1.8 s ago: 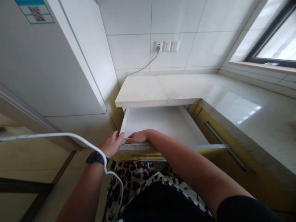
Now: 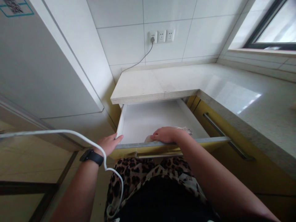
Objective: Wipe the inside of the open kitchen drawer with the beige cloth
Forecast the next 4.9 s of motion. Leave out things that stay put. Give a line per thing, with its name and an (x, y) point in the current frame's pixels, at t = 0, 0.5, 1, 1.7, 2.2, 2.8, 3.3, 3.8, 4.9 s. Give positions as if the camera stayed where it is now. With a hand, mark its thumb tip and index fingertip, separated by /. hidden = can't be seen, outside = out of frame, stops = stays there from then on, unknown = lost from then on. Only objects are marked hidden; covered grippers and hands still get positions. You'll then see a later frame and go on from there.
beige patterned cloth: (164, 137) (188, 135) (190, 135) (189, 135) (189, 134) (189, 135) (190, 135) (190, 135) (151, 138)
left hand: (124, 136)/(120, 135) (123, 135)/(119, 135) (127, 134)/(124, 127) (133, 132)/(132, 132) stops
right hand: (150, 137)/(153, 141) (178, 131)/(182, 134) (176, 133)/(179, 134) (176, 134)/(178, 133) (176, 134)/(178, 133) (176, 133)/(178, 133) (176, 133)/(178, 132) (176, 133)/(178, 132) (148, 132)/(150, 136)

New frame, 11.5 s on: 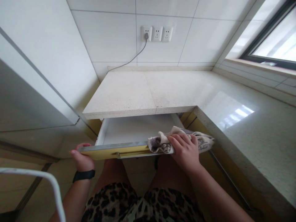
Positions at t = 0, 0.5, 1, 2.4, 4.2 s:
beige patterned cloth: (177, 141) (123, 140) (157, 135) (139, 133) (163, 132)
white drawer with yellow front: (141, 134) (147, 128) (139, 126) stops
left hand: (71, 152)/(88, 147) (111, 144)/(114, 147) (100, 156)/(107, 153) (107, 153)/(114, 153) (112, 153)/(117, 154)
right hand: (170, 144)/(167, 139) (100, 147)/(103, 146) (145, 138)/(143, 134) (119, 138)/(122, 135) (146, 131)/(154, 131)

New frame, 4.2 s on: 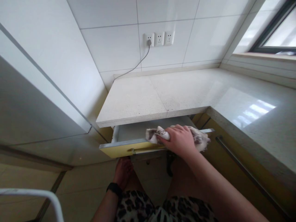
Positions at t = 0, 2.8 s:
beige patterned cloth: (178, 137) (168, 140)
right hand: (160, 136)/(168, 137) (148, 145)/(152, 141)

